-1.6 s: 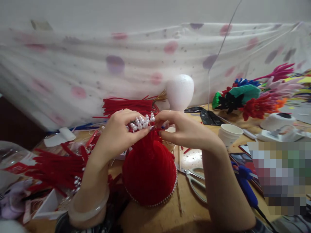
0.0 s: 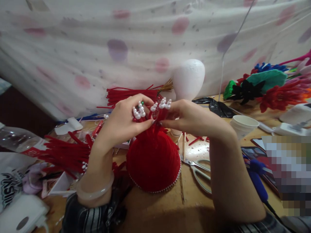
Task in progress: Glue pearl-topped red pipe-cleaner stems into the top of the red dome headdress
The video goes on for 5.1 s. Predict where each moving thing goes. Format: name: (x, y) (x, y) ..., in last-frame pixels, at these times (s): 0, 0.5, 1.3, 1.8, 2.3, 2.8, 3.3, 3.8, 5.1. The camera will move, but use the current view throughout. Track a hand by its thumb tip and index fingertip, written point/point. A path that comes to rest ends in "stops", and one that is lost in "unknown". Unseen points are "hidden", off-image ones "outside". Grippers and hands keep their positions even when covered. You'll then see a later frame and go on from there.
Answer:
bunch of pearl-topped red pipe-cleaner stems: (154, 115) (155, 116) (156, 114) (154, 115) (150, 116) (148, 121) (149, 119) (151, 116) (154, 119)
left hand: (151, 120)/(153, 110) (154, 126)/(157, 109) (152, 125)/(157, 107) (149, 120)/(152, 115) (143, 101)/(146, 96) (105, 81)/(102, 125) (143, 138)/(156, 132) (152, 125)/(155, 128) (149, 137)/(156, 139)

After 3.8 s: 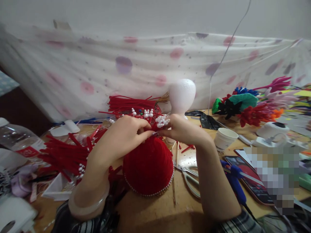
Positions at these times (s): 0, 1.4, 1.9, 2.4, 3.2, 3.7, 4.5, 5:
bunch of pearl-topped red pipe-cleaner stems: (151, 123) (152, 125) (151, 125) (149, 125) (147, 128) (147, 124) (144, 126) (142, 123)
left hand: (152, 130)/(154, 133) (147, 141)/(154, 144) (148, 141)/(153, 145) (144, 147)/(150, 147) (167, 172)/(172, 172) (168, 144)/(171, 146) (164, 143)/(159, 132) (163, 130)/(160, 117)

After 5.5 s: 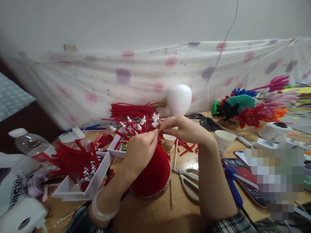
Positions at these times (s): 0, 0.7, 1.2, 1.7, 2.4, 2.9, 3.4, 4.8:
bunch of pearl-topped red pipe-cleaner stems: (141, 129) (146, 131) (144, 133) (143, 132) (143, 133) (145, 134) (142, 134) (135, 133)
left hand: (156, 135)/(159, 131) (158, 142)/(157, 147) (154, 182)/(152, 195) (132, 189)/(133, 198) (160, 140)/(154, 145) (161, 148)/(162, 152) (117, 192)/(124, 195) (130, 147)/(122, 136)
right hand: (163, 131)/(158, 135) (170, 140)/(166, 146) (160, 132)/(158, 131) (155, 134)/(158, 135) (156, 131)/(168, 138) (157, 130)/(171, 135) (155, 126)/(163, 131) (145, 142)/(145, 137)

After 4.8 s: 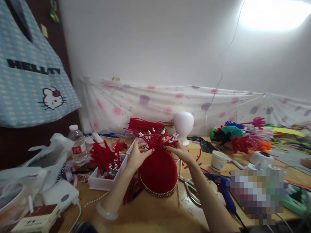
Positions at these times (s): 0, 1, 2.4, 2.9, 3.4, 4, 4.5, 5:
bunch of pearl-topped red pipe-cleaner stems: (156, 140) (163, 140) stops
left hand: (152, 150)/(144, 141) (159, 147)/(159, 146) (159, 147)/(160, 144) (158, 148)/(159, 146) (158, 148)/(159, 144) (159, 148)/(161, 148) (159, 148)/(158, 147) (154, 146)/(155, 144)

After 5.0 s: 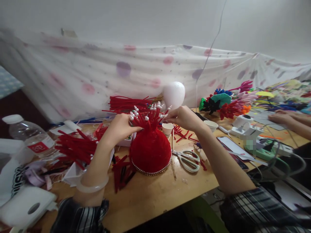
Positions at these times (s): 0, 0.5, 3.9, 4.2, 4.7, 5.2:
pair of pearl-topped red pipe-cleaner stems: hidden hidden (159, 179) (159, 178) (148, 184) (147, 182)
left hand: (142, 127)/(143, 125) (128, 127)/(127, 125) (151, 188)/(159, 177) (163, 190)/(168, 185) (163, 190)/(161, 181) (156, 186)/(151, 174)
right hand: (166, 121)/(163, 123) (171, 125)/(181, 134) (171, 191)/(167, 204) (170, 195)/(164, 202) (167, 195)/(156, 194) (166, 196)/(161, 200)

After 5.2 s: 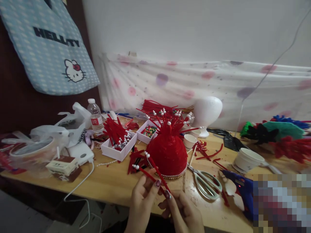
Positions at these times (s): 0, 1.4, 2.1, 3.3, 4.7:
pair of pearl-topped red pipe-cleaner stems: (154, 175) (150, 172) (154, 167) (154, 185) (153, 165)
left hand: (161, 181)/(159, 172) (165, 178)/(162, 176) (168, 179)/(165, 175) (165, 178)/(168, 180) (165, 168)/(162, 166)
right hand: (168, 194)/(162, 199) (173, 180)/(171, 198) (170, 184)/(166, 197) (168, 183)/(164, 189) (169, 178)/(167, 190)

